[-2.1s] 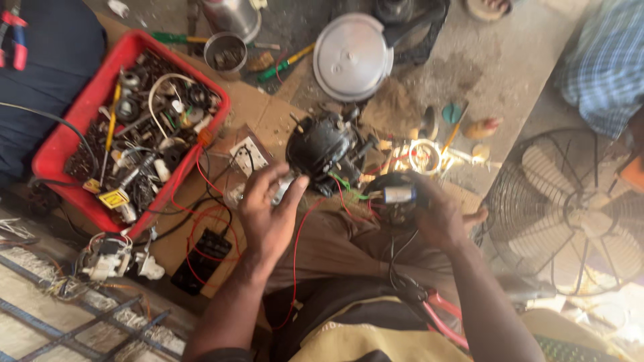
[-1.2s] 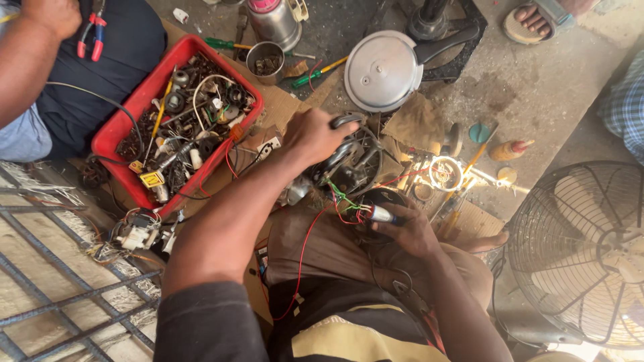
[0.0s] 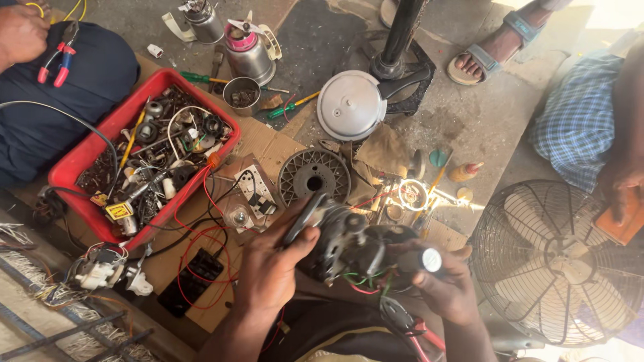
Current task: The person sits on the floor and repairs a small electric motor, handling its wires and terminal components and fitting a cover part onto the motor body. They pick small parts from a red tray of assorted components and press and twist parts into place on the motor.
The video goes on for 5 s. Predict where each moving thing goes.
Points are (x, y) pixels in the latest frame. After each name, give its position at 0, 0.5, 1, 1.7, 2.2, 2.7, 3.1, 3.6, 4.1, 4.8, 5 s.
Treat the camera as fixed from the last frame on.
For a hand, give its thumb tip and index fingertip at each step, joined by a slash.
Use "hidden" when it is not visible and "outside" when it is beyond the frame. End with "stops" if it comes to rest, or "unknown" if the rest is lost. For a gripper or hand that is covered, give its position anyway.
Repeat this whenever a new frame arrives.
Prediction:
black fan motor body with handle: (340, 241) (332, 166) (326, 151) (310, 156) (309, 167) (295, 161) (297, 159) (299, 159) (310, 157) (314, 161) (315, 162)
black plastic motor cover: (394, 256) (345, 232) (314, 213) (314, 213) (314, 213) (314, 213) (343, 150) (341, 152) (248, 96) (168, 66) (157, 62)
silver and blue capacitor with wires: (423, 261) (386, 194) (352, 173) (328, 181) (330, 158) (331, 148) (332, 147) (336, 143) (335, 144) hidden hidden
left hand: (314, 234)/(311, 201) (319, 143)/(319, 129) (321, 140)/(319, 120) (323, 176)/(314, 118) (328, 171)/(314, 139) (317, 158)/(311, 129) (318, 156)/(312, 127) (322, 152)/(315, 125) (334, 153)/(324, 126) (322, 138)/(335, 108) (323, 140)/(334, 77)
right hand: (418, 277)/(410, 249) (380, 216)/(389, 175) (361, 192)/(367, 171) (334, 184)/(338, 167) (340, 163)/(346, 158) (407, 205)/(364, 214) (421, 187)/(383, 180) (397, 224)/(438, 172) (375, 201)/(418, 140) (379, 197)/(405, 120) (379, 187)/(399, 119)

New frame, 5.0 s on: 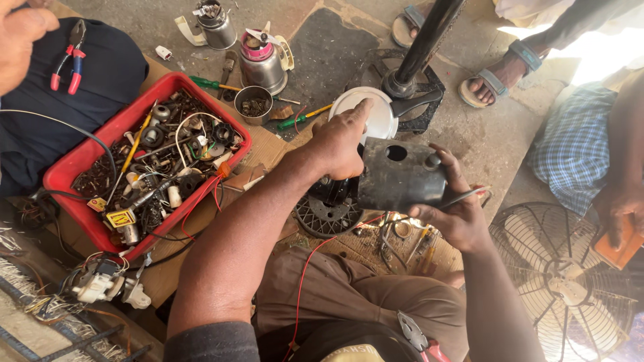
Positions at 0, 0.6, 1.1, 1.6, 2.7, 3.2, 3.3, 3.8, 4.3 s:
black fan motor body with handle: (340, 185) (343, 177) (343, 181) (342, 178) (328, 201) (331, 197) (336, 192) (329, 181) (321, 172)
black plastic motor cover: (401, 177) (394, 187) (372, 189) (380, 204) (397, 205) (437, 257) (456, 259) (414, 249) (307, 202)
left hand: (352, 163)/(365, 101) (371, 112)/(361, 107) (384, 134)/(369, 114) (390, 150)/(370, 125) (347, 158)/(342, 160) (343, 165)/(338, 165) (347, 164)/(342, 166) (346, 136)/(344, 139) (330, 122)/(330, 132)
right hand: (411, 217)/(434, 150) (401, 208)/(431, 146) (403, 208)/(428, 151) (402, 211)/(429, 153) (384, 237)/(408, 176) (388, 234)/(411, 170) (395, 233)/(419, 168) (388, 217)/(416, 158) (375, 193)/(404, 133)

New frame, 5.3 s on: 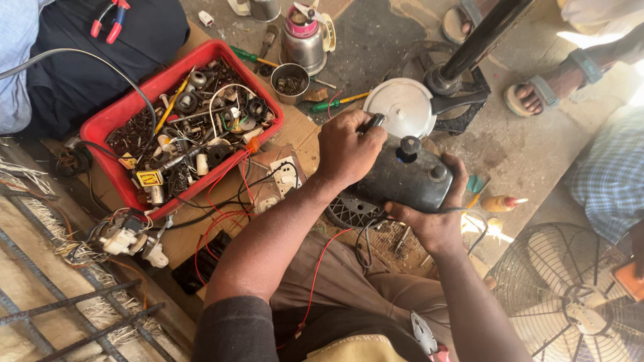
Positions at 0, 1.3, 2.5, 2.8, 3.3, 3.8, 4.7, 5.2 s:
black fan motor body with handle: (360, 161) (350, 178) (374, 162) (376, 158) (377, 154) (350, 144) (375, 162) (371, 160)
black plastic motor cover: (404, 176) (388, 202) (417, 174) (418, 173) (415, 151) (395, 139) (411, 156) (405, 152)
left hand: (376, 127)/(375, 134) (383, 163)/(359, 164) (390, 143)/(379, 139) (390, 141)/(376, 142) (404, 177)/(397, 116) (379, 181)/(358, 122) (390, 193)/(385, 130) (398, 191)/(380, 131)
right hand: (388, 208)/(444, 156) (367, 234)/(392, 207) (412, 195)/(446, 151) (412, 195)/(447, 149) (415, 181)/(446, 124) (447, 267)/(434, 259) (432, 248)/(433, 245) (421, 242)/(418, 232)

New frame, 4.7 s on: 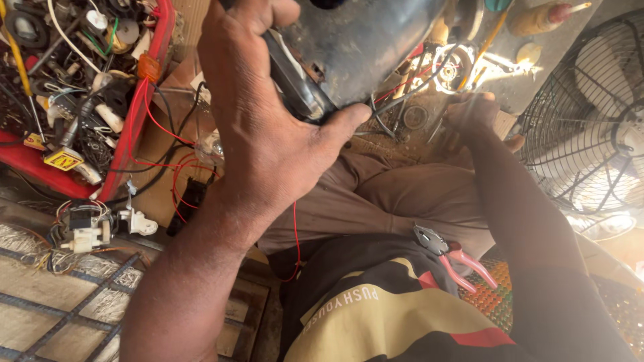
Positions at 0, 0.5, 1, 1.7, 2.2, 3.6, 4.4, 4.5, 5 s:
black fan motor body with handle: (294, 82) (288, 78) (301, 69) (308, 73) (320, 70) (338, 30) (348, 27) (352, 28) (358, 26)
black plastic motor cover: (357, 45) (346, 37) (360, 5) (376, 29) (380, 13) outside outside outside outside
left hand: (346, 114)/(278, 20) (359, 104)/(272, 21) (377, 98)/outside (372, 111)/outside (363, 100)/outside (366, 73)/outside (378, 77)/outside (378, 71)/outside (382, 72)/outside
right hand: (441, 114)/(441, 108) (424, 114)/(419, 102) (421, 105)/(422, 107) (405, 92)/(397, 74) (359, 70)/(339, 53) (367, 35)/(351, 20) (374, 30)/(365, 19) (376, 36)/(365, 21) (390, 39)/(373, 25)

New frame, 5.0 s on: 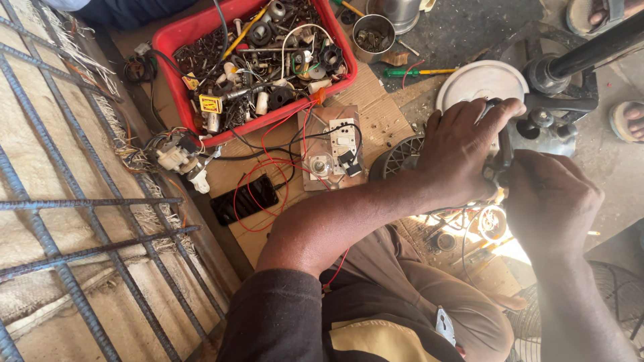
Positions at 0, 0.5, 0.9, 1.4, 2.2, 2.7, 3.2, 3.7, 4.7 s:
black fan motor body with handle: (501, 151) (503, 150) (501, 148) (487, 151) (486, 140) (484, 139) (481, 142) (478, 138) (484, 145)
black plastic motor cover: (541, 135) (542, 134) (540, 132) (530, 139) (529, 138) (526, 137) (525, 136) (523, 132) (528, 142)
left hand: (490, 183)/(519, 105) (494, 185)/(520, 103) (491, 180)/(518, 101) (487, 182)/(511, 103) (481, 180)/(510, 99) (486, 166)/(507, 96) (477, 179)/(505, 100) (474, 179)/(501, 98) (480, 186)/(512, 103)
right hand: (521, 165)/(515, 154) (524, 162)/(517, 156) (516, 165)/(514, 150) (514, 166)/(512, 153) (493, 157)/(492, 145) (494, 149)/(493, 140) (494, 153)/(493, 144) (492, 150)/(490, 135) (497, 161)/(493, 147)

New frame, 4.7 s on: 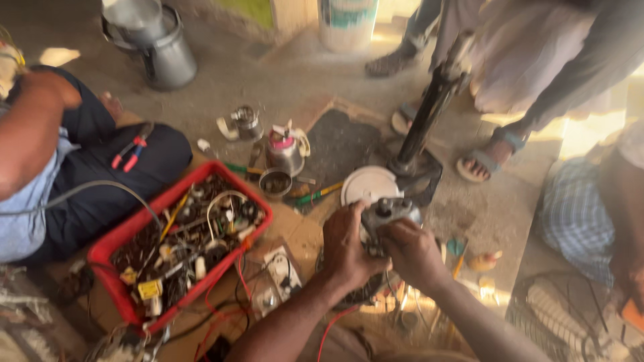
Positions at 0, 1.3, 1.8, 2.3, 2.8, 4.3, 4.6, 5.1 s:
black fan motor body with handle: (369, 231) (369, 238) (362, 234) (360, 239) (356, 241) (356, 246) (350, 245) (350, 245)
left hand: (386, 260)/(366, 200) (382, 261)/(366, 205) (388, 259)/(365, 206) (382, 263)/(362, 208) (380, 270)/(356, 211) (372, 272)/(358, 222) (382, 275)/(351, 219) (375, 267)/(351, 221)
right hand: (385, 238)/(377, 229) (382, 244)/(376, 236) (378, 244)/(379, 240) (371, 245)/(374, 238) (444, 233)/(443, 227) (375, 256)/(370, 245) (376, 253)/(373, 242) (386, 248)/(382, 240)

